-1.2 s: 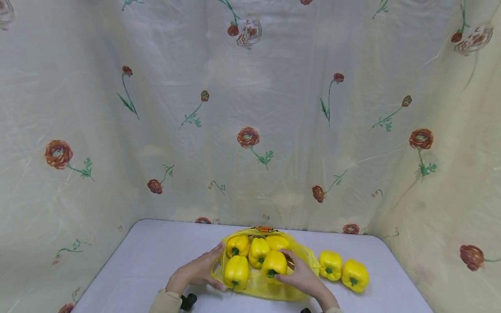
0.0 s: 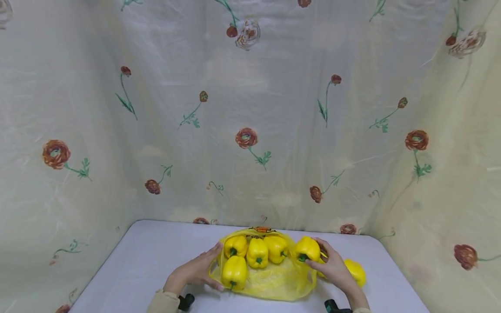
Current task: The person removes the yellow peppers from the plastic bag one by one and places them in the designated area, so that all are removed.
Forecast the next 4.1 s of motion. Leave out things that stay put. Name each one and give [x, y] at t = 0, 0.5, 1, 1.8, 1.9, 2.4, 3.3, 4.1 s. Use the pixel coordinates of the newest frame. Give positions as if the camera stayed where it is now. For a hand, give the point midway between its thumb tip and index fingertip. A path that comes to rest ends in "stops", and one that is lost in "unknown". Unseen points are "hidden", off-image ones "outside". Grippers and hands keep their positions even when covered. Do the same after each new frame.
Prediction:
yellow bell pepper: [307, 251] [313, 253] [322, 263] [329, 278] [328, 281] [327, 290] stops
right hand: [310, 242] [315, 243] [323, 253] [330, 267] [329, 270] [328, 279] [328, 277] [312, 256]

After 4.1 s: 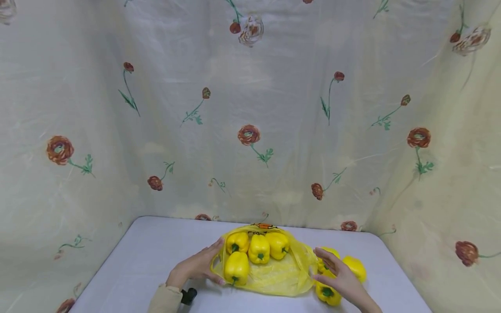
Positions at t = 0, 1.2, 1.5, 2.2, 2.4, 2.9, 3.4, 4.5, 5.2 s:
right hand: [314, 252] [257, 248] [253, 248] [246, 250] [245, 251] [244, 254] [242, 256] unknown

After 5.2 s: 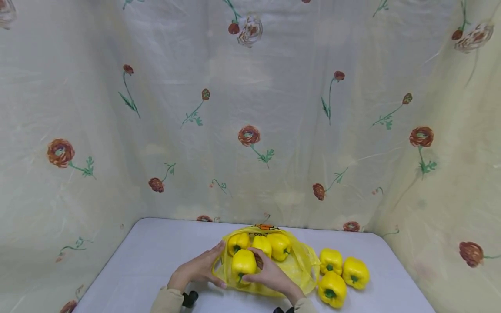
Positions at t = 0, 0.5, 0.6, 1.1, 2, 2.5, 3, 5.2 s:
yellow bell pepper: [244, 265] [253, 261] [255, 261] [272, 260] [309, 272] [334, 278] [355, 281] hidden
right hand: [250, 253] [259, 250] [261, 249] [277, 248] [310, 259] [335, 265] [354, 269] unknown

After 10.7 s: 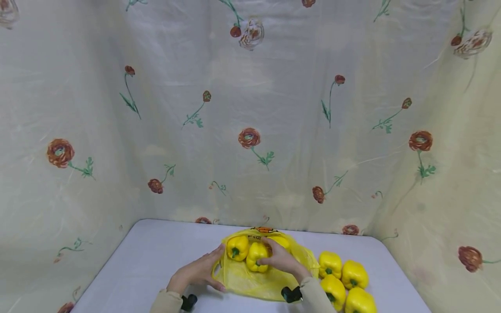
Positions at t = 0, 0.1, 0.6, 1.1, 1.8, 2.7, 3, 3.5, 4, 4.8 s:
yellow bell pepper: [258, 256] [258, 257] [257, 258] [256, 259] [256, 260] [256, 260] [257, 258] [261, 258] [264, 262] [277, 271]
right hand: [263, 243] [263, 243] [261, 244] [260, 247] [261, 247] [262, 247] [262, 245] [265, 245] [268, 248] [278, 258]

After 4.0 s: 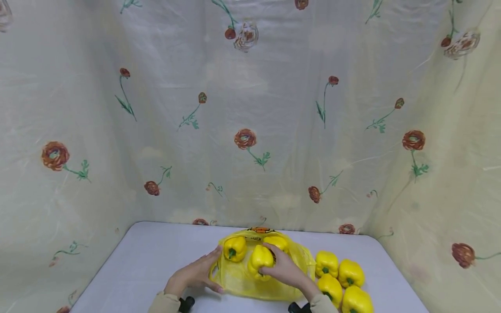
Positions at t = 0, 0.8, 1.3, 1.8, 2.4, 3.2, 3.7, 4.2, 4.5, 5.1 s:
yellow bell pepper: [261, 262] [274, 271] [290, 273] [304, 270] [330, 268] [370, 272] [381, 281] [383, 288] [383, 293] [381, 294]
right hand: [265, 249] [275, 258] [290, 259] [304, 256] [330, 256] [369, 257] [380, 265] [382, 274] [381, 279] [381, 281]

